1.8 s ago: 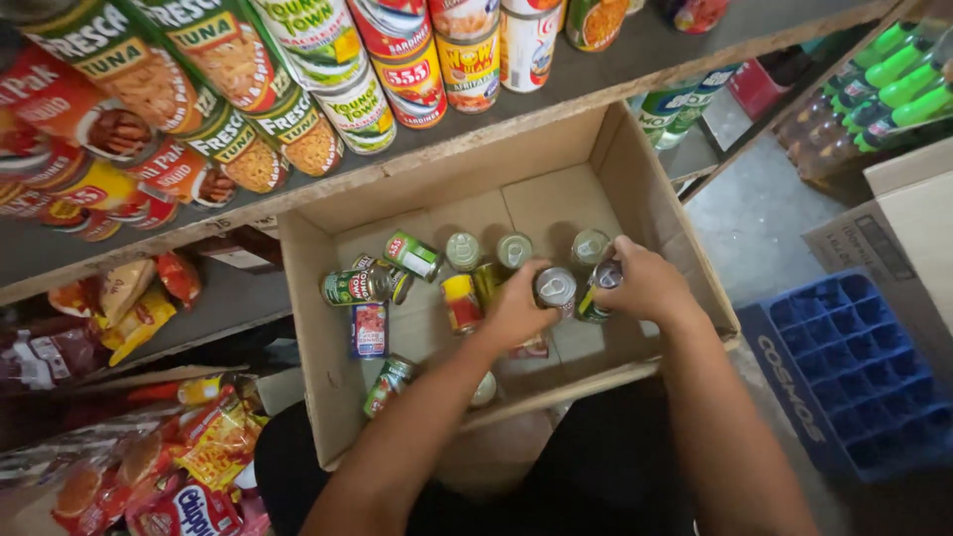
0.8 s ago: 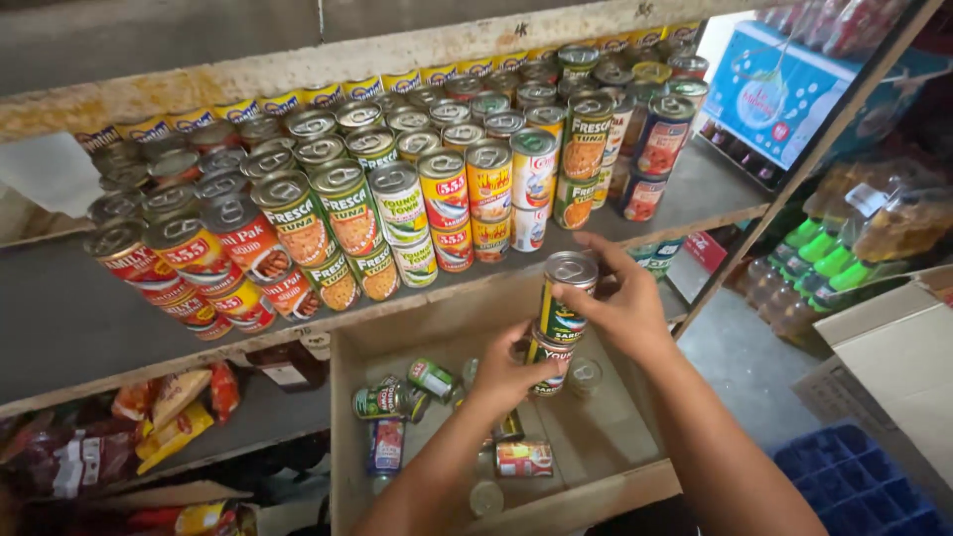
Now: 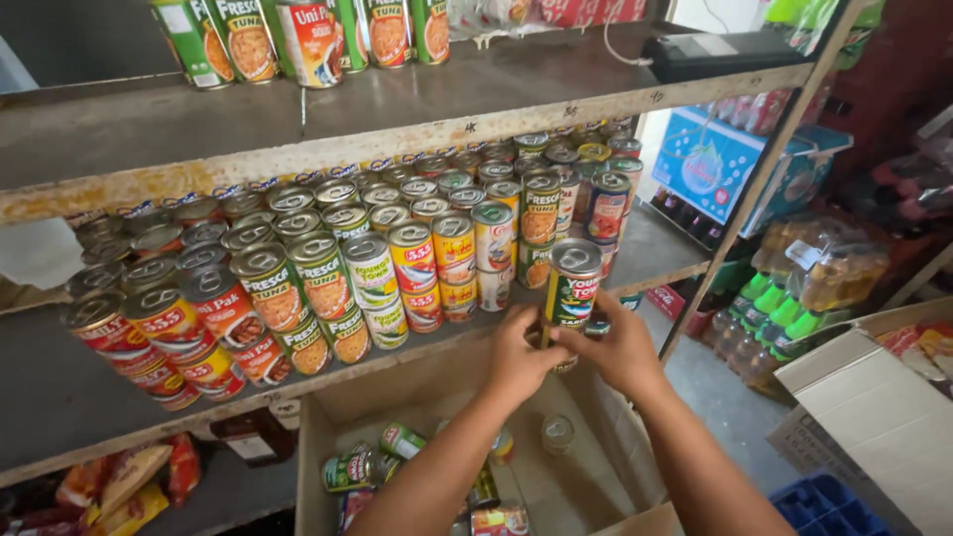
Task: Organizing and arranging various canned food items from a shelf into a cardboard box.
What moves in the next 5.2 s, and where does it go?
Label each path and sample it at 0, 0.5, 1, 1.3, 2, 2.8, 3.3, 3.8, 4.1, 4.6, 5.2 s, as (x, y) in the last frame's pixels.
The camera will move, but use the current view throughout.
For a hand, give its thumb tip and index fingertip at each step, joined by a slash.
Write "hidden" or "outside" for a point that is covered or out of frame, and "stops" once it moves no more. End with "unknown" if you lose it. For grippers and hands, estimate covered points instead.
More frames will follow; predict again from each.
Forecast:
dark Young's Town sardine can: (561, 342) (624, 284) (631, 261) (635, 261) (634, 253) stops
dark Young's Town sardine can: (572, 286) (644, 241) (649, 210) stops
green 555 sardine can: hidden hidden hidden hidden hidden hidden (426, 498) (450, 471) (467, 450) (478, 449) (508, 339)
green 555 sardine can: (402, 442) (402, 442) (402, 442) (402, 442) (402, 442) (402, 442) (402, 442) (402, 440) (416, 447) (423, 453) (433, 391)
left hand: (571, 349)/(557, 317) (622, 296)/(600, 253) (597, 295)/(593, 270) (603, 299)/(602, 269) (511, 387)/(513, 373) outside (421, 498)/(408, 498) (407, 438)/(399, 438) (402, 442)/(405, 423) (406, 445)/(411, 426) (441, 395)/(425, 363)
right hand: (556, 337)/(569, 299) (620, 280)/(637, 256) (624, 247)/(643, 231) (625, 245)/(642, 232) (537, 374)/(541, 349) (522, 520)/(514, 487) (466, 493)/(467, 474) (465, 506)/(463, 460) (466, 475)/(479, 436) (475, 469)/(483, 429) (511, 325)/(513, 321)

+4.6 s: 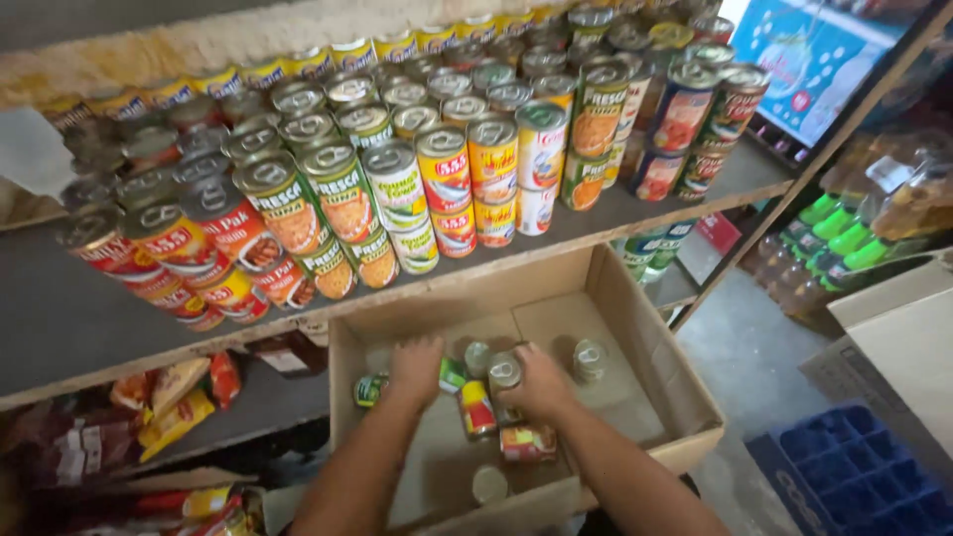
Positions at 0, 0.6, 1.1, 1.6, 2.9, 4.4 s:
green 555 sardine can: (506, 378) (549, 270) (561, 249) (596, 202) (646, 140) (648, 137)
green 555 sardine can: (448, 375) (462, 319) (498, 284) (548, 288) (630, 199) (633, 194)
left hand: (432, 367)/(436, 349) (470, 324)/(453, 289) (511, 280)/(498, 252) (577, 298)/(545, 247) (631, 190)/(612, 163) (554, 280)/(553, 274)
right hand: (501, 396)/(511, 357) (552, 253)/(552, 248) (557, 238)/(554, 220) (589, 199)/(586, 170) (622, 187)/(650, 143) (565, 280)/(568, 274)

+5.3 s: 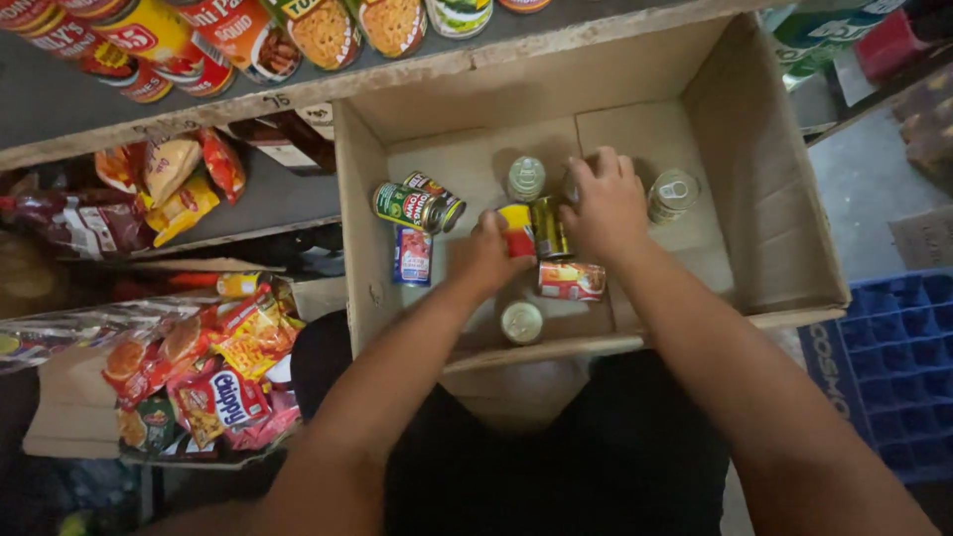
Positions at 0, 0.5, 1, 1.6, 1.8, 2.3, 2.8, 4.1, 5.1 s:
green and black Young's Town can: (402, 205) (404, 188) (483, 175) (486, 165) (449, 139) (440, 162) stops
yellow and red 555 can: (517, 232) (517, 232) (517, 232) (517, 232) (517, 232) (517, 232) (517, 232) (508, 240) (535, 124)
yellow and red 555 can: (521, 322) (521, 322) (521, 322) (521, 322) (521, 322) (524, 308) (491, 271) (556, 179) outside
left hand: (533, 263)/(500, 224) (420, 216)/(430, 183) (501, 184)/(467, 152) (485, 141)/(475, 149) (465, 152)/(431, 136) (551, 332)/(535, 293) (493, 241)/(502, 249) (525, 243)/(497, 207) (572, 141)/(556, 80)
right hand: (564, 212)/(569, 162) (535, 252)/(514, 219) (511, 239)/(514, 187) (532, 218)/(534, 193) (558, 269)/(564, 255) (591, 294)/(583, 255) (565, 291)/(593, 273) (551, 212)/(545, 186) outside

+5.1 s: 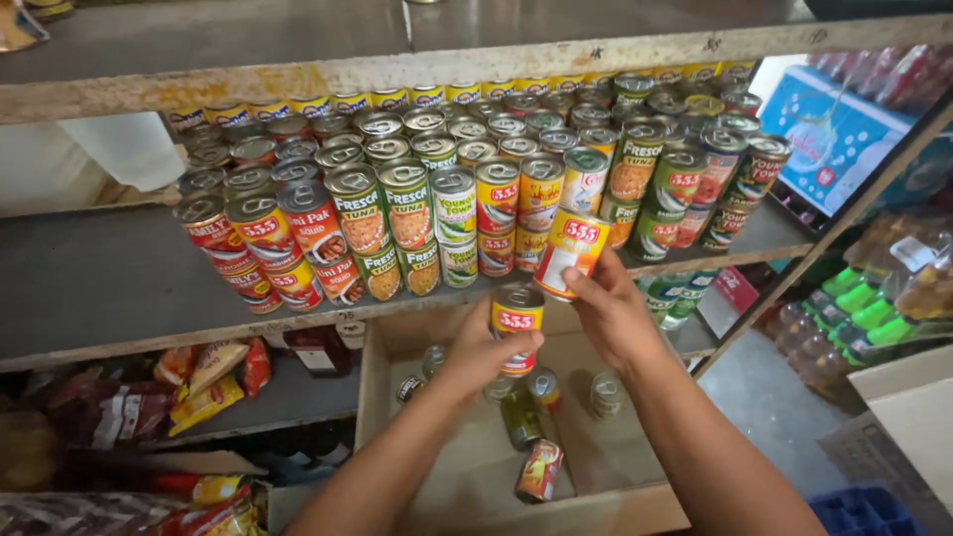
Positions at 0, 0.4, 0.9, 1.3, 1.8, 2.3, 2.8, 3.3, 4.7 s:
yellow and red 555 can: (515, 328) (534, 303) (564, 300) (585, 293) (625, 253) (619, 245) stops
yellow and red 555 can: (570, 253) (564, 240) (583, 229) (618, 241) (658, 210) (635, 189) stops
white Young's Town mackerel can: (499, 387) (499, 387) (499, 387) (499, 387) (499, 387) (499, 387) (499, 387) (499, 387) (522, 362)
left hand: (538, 337)/(525, 303) (563, 320)/(546, 266) (583, 306)/(575, 266) (610, 310)/(594, 257) (637, 270)/(626, 225) (606, 243)/(600, 224) (587, 271)/(588, 249) (483, 413)/(476, 393) (508, 375)/(516, 347)
right hand: (569, 271)/(567, 233) (540, 274)/(576, 216) (566, 232)/(588, 201) (605, 285)/(622, 230) (625, 255)/(669, 211) (608, 230)/(657, 185) (614, 239)/(662, 208) (583, 352)/(583, 339) (538, 443)/(544, 441)

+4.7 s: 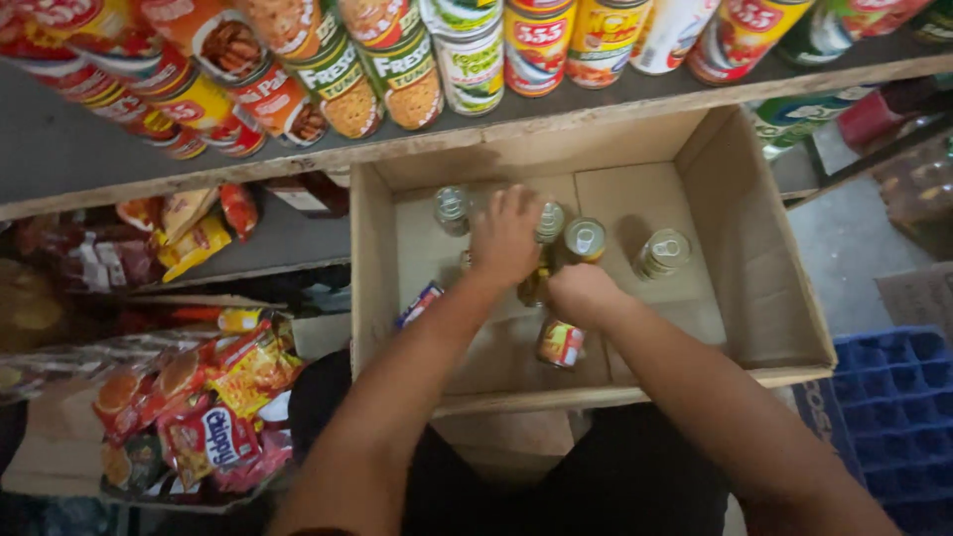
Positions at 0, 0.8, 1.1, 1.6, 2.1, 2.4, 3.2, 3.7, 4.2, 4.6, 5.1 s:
white Young's Town mackerel can: (546, 222) (510, 217) (524, 229) (538, 250) (573, 229) (646, 179) outside outside outside outside outside
white Young's Town mackerel can: (661, 253) (638, 227) (624, 195) (569, 190) (607, 142) (725, 93) outside outside outside outside outside
left hand: (527, 232)/(540, 198) (516, 224)/(480, 191) (528, 235)/(513, 190) (556, 257)/(533, 192) (591, 226)/(591, 168) (655, 182)/(649, 88) (926, 86)/outside (909, 97)/outside (896, 106)/(950, 27) (871, 137)/(907, 79) (635, 203)/(643, 188)
right hand: (556, 307)/(563, 304) (630, 233)/(665, 198) (630, 201)/(648, 150) (570, 195)/(591, 108) (588, 211)/(603, 140) (666, 176)/(688, 121) outside outside outside outside (697, 177)/(698, 160)

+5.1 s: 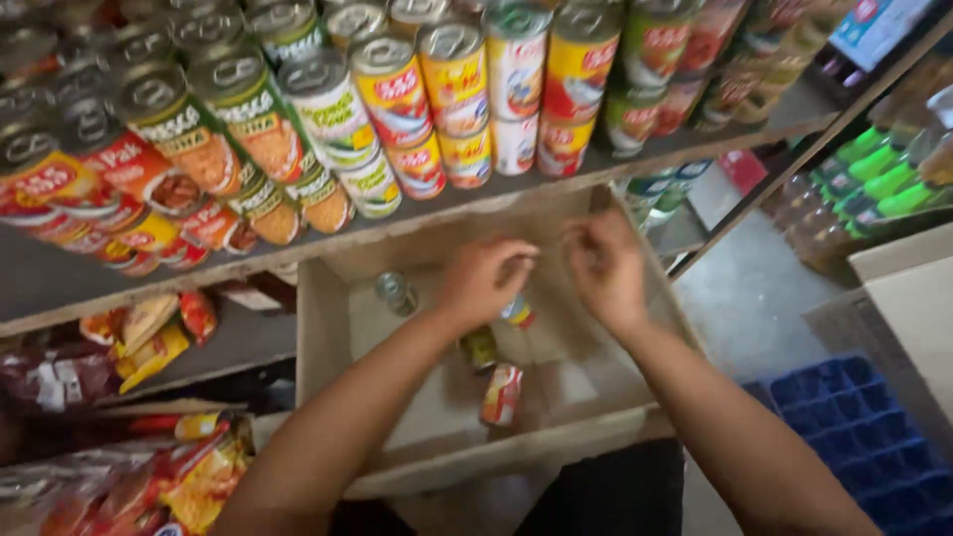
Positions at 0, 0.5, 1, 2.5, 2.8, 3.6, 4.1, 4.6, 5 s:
black Family's sardine can: (429, 337) (431, 335) (423, 327) hidden hidden (315, 277) stops
blue and red can: (372, 389) (372, 389) (372, 389) (372, 389) (372, 389) (372, 389) (379, 366) (359, 314) (377, 303)
red-orange labelled can: (502, 395) (502, 395) (468, 370) (413, 271) (400, 268) stops
unlabelled olive-gold can: (478, 347) (478, 347) (478, 347) (478, 347) (477, 345) (476, 338) (457, 319) (435, 305) (431, 302)
left hand: (527, 267)/(532, 254) (407, 344)/(411, 320) (425, 351)/(407, 331) (358, 289)/(356, 277) (357, 284)/(357, 276) (384, 298)/(386, 293) (396, 353)/(381, 325) (369, 332)/(365, 297) (356, 279)/(358, 279)
right hand: (574, 241)/(569, 227) (506, 390)/(492, 385) (496, 386)/(464, 350) (430, 286)/(440, 272) (414, 281)/(434, 269) (453, 314)/(462, 304) (455, 339)/(458, 310) (436, 325)/(437, 283) (420, 323)/(428, 285)

